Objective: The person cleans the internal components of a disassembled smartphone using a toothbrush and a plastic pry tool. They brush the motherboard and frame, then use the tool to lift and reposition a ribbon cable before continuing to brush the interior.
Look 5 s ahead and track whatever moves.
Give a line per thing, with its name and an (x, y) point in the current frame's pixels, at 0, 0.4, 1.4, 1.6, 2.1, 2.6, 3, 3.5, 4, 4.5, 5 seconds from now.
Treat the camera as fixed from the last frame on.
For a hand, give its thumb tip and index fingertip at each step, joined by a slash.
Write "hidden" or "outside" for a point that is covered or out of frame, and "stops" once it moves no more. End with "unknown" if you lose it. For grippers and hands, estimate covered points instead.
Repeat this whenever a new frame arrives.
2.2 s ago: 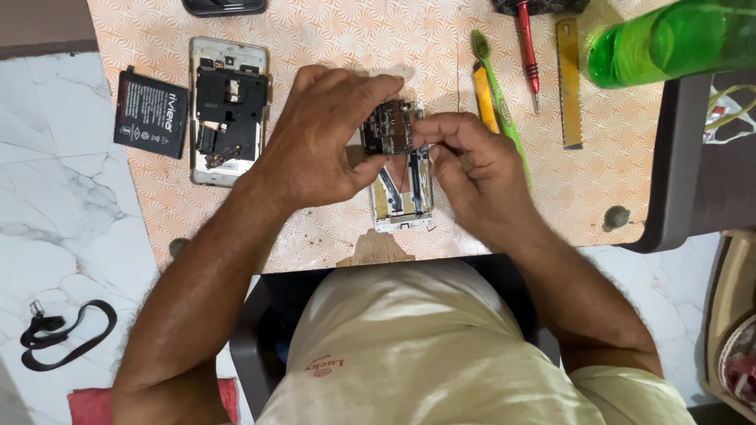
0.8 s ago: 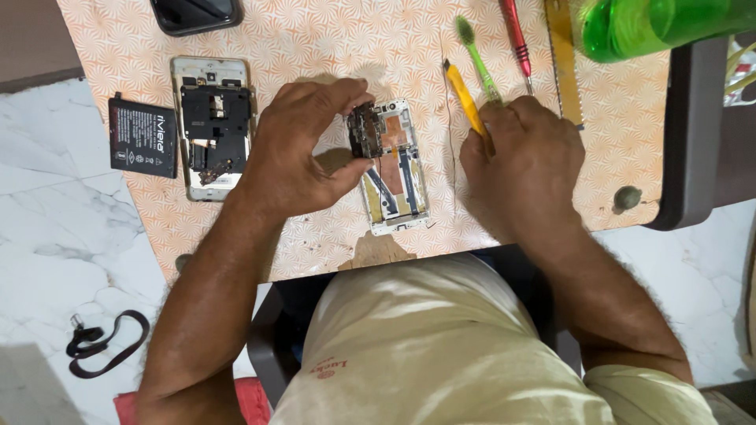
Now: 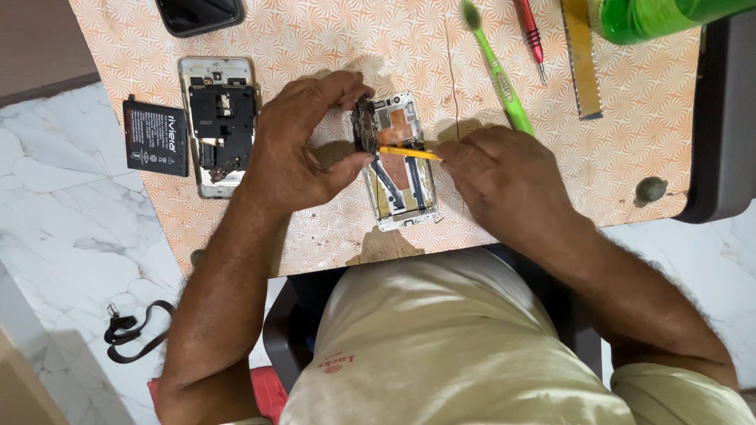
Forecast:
small dark phone motherboard: (365, 124) (368, 123) (384, 118) (387, 118) (384, 118) (390, 120) (392, 118) (393, 120) (395, 125) (392, 127) (384, 132)
yellow utility knife: (432, 156) (428, 161) (439, 157) (441, 155) (435, 158) (432, 158) (430, 158) (429, 158) (425, 158) (433, 168) (497, 89)
left hand: (369, 158)/(354, 74) (370, 155)/(359, 79) (384, 150)/(375, 90) (385, 149)/(378, 89) (391, 149)/(379, 91) (391, 150)/(386, 91) (392, 151)/(388, 90) (387, 156)/(385, 99) (373, 141)/(382, 110) (372, 145)/(379, 116) (367, 187)/(363, 137)
right hand: (450, 166)/(442, 149) (464, 176)/(434, 157) (469, 170)/(461, 151) (464, 168)/(456, 149) (456, 168)/(444, 149) (461, 170)/(437, 154) (457, 171)/(437, 156) (460, 167)/(436, 154) (461, 169)/(437, 154) (465, 177)/(452, 157) (527, 119)/(523, 107)

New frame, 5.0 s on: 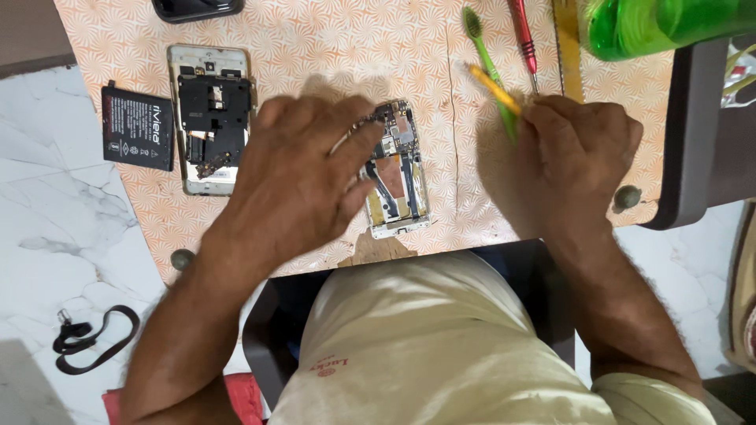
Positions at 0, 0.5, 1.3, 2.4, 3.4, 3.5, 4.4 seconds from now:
small dark phone motherboard: (392, 129) (368, 133) (367, 132) (382, 139) (367, 129) (366, 131) (360, 135)
white phone frame with copper patch and ribbon cables: (393, 169) (393, 169) (393, 165) (416, 170) (412, 152) stops
yellow utility knife: (502, 96) (480, 90) (440, 79) hidden hidden hidden hidden
left hand: (370, 184)/(372, 132) (365, 257)/(344, 229) (371, 249)/(355, 225) (375, 254)/(352, 229) (354, 156)/(345, 136) (353, 159)/(344, 138) (344, 165)/(342, 144)
right hand: (528, 127)/(529, 114) (412, 126)/(398, 92) (390, 127)/(384, 96) (391, 145)/(400, 115) (387, 126)/(393, 84) (388, 129)/(394, 86) (392, 131)/(395, 86)

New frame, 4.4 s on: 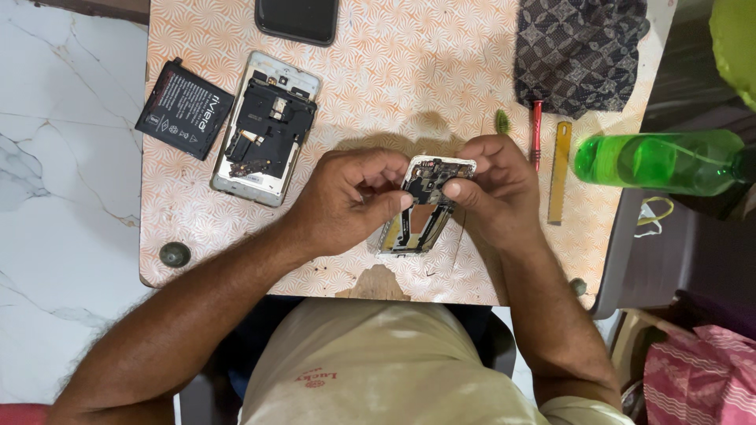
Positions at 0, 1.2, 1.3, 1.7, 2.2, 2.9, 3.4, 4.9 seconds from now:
right hand: (451, 185)/(463, 153) (451, 187)/(463, 156) (450, 187)/(462, 156) (449, 203)/(451, 162) (471, 192)/(447, 162) (456, 189)/(449, 171) (463, 198)/(459, 178) (465, 193)/(452, 184)

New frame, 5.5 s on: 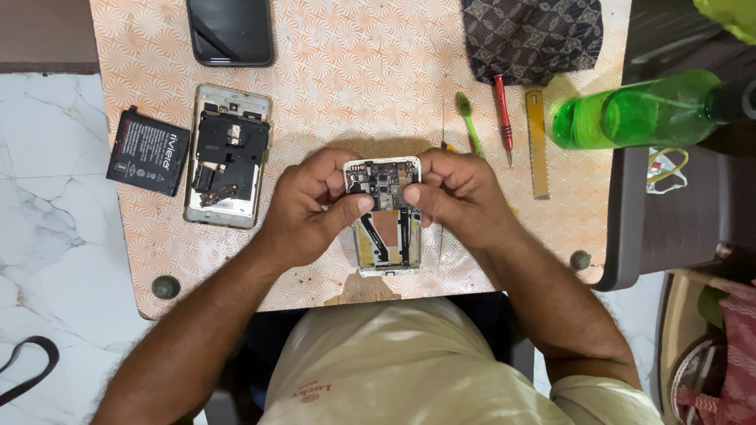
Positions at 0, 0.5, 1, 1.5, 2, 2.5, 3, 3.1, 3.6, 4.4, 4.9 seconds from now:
small dark phone motherboard: (383, 185) (384, 187) (384, 191) (391, 197) (384, 197) (378, 195) (378, 190) (378, 190) (368, 197) (362, 198) (362, 198)
white phone frame with copper patch and ribbon cables: (385, 215) (384, 218) (386, 220) (390, 225) (386, 224) (384, 221) (382, 217) (382, 218) (354, 222) (367, 219) (369, 223)
yellow utility knife: hidden (507, 206) (507, 206) (507, 206) (507, 206) (507, 206) (507, 206) (507, 206) (507, 206) (481, 184) (458, 201)
left hand: (369, 200)/(368, 178) (371, 200)/(367, 182) (370, 202)/(368, 185) (376, 203)/(374, 187) (370, 201)/(369, 186) (365, 200)/(365, 176) (351, 190)/(362, 170) (352, 190)/(363, 169) (343, 187)/(347, 146) (343, 191)/(339, 156) (348, 202)/(350, 181)
right hand: (412, 192)/(404, 191) (410, 185)/(410, 190) (407, 185)/(410, 192) (400, 184)/(406, 189) (415, 195)/(400, 182) (405, 196)/(397, 184) (403, 192)/(396, 177) (403, 192)/(397, 179) (528, 167)/(552, 161) (484, 196)/(495, 192) (458, 206)/(461, 200)

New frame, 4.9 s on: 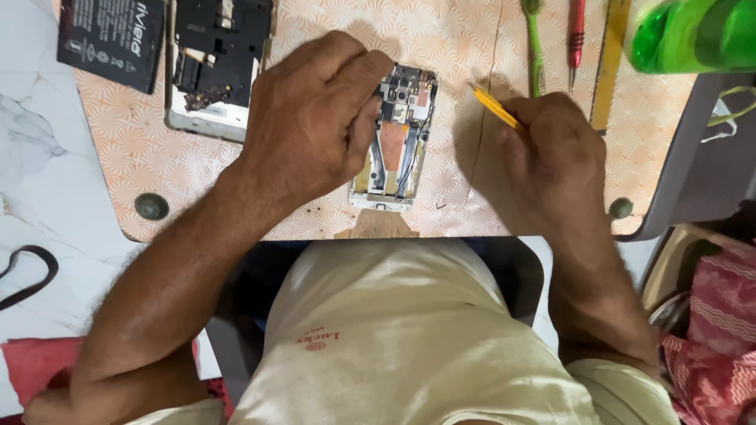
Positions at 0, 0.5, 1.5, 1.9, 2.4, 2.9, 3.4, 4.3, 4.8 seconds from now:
white phone frame with copper patch and ribbon cables: (393, 138) (394, 131) (394, 131) (394, 131) (397, 125) stops
yellow utility knife: (508, 117) (486, 126) (421, 189) (424, 183) (474, 174) (504, 179) (466, 139) (447, 114) (448, 114)
left hand: (374, 102)/(381, 70) (361, 155)/(379, 123) (363, 212)/(364, 168) (363, 211)/(362, 170) (366, 207)/(365, 164) (361, 197)/(363, 158) stops
right hand: (506, 123)/(513, 114) (477, 134)/(490, 118) (429, 191)/(399, 160) (431, 190)/(416, 169) (481, 190)/(476, 163) (499, 230)/(492, 162) (456, 152)/(456, 134) (432, 112)/(436, 121) (436, 111)/(438, 120)

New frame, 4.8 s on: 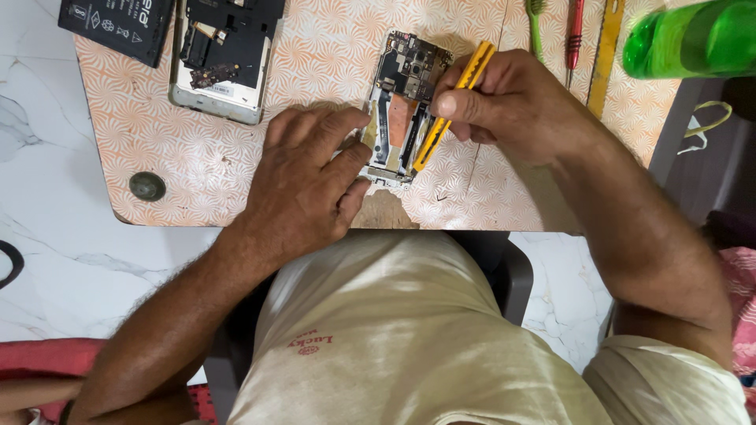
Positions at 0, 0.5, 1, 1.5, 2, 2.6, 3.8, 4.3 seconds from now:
white phone frame with copper patch and ribbon cables: (400, 113) (390, 110) stops
yellow utility knife: (454, 106) (504, 140) (465, 98) (434, 86) (425, 78) (432, 79) (521, 135) (474, 168)
left hand: (363, 189)/(366, 152) (383, 196)/(389, 164) (375, 185)/(383, 165) (375, 190)/(381, 166) (374, 187)/(378, 165) (371, 191)/(383, 168) (383, 197)/(382, 172) (382, 196)/(382, 166)
right hand: (442, 102)/(442, 113) (491, 138)/(490, 135) (450, 115)/(447, 103) (421, 98)/(426, 96) (406, 86)/(413, 87) (413, 88)/(420, 89) (521, 132)/(517, 130) (462, 182)/(464, 163)

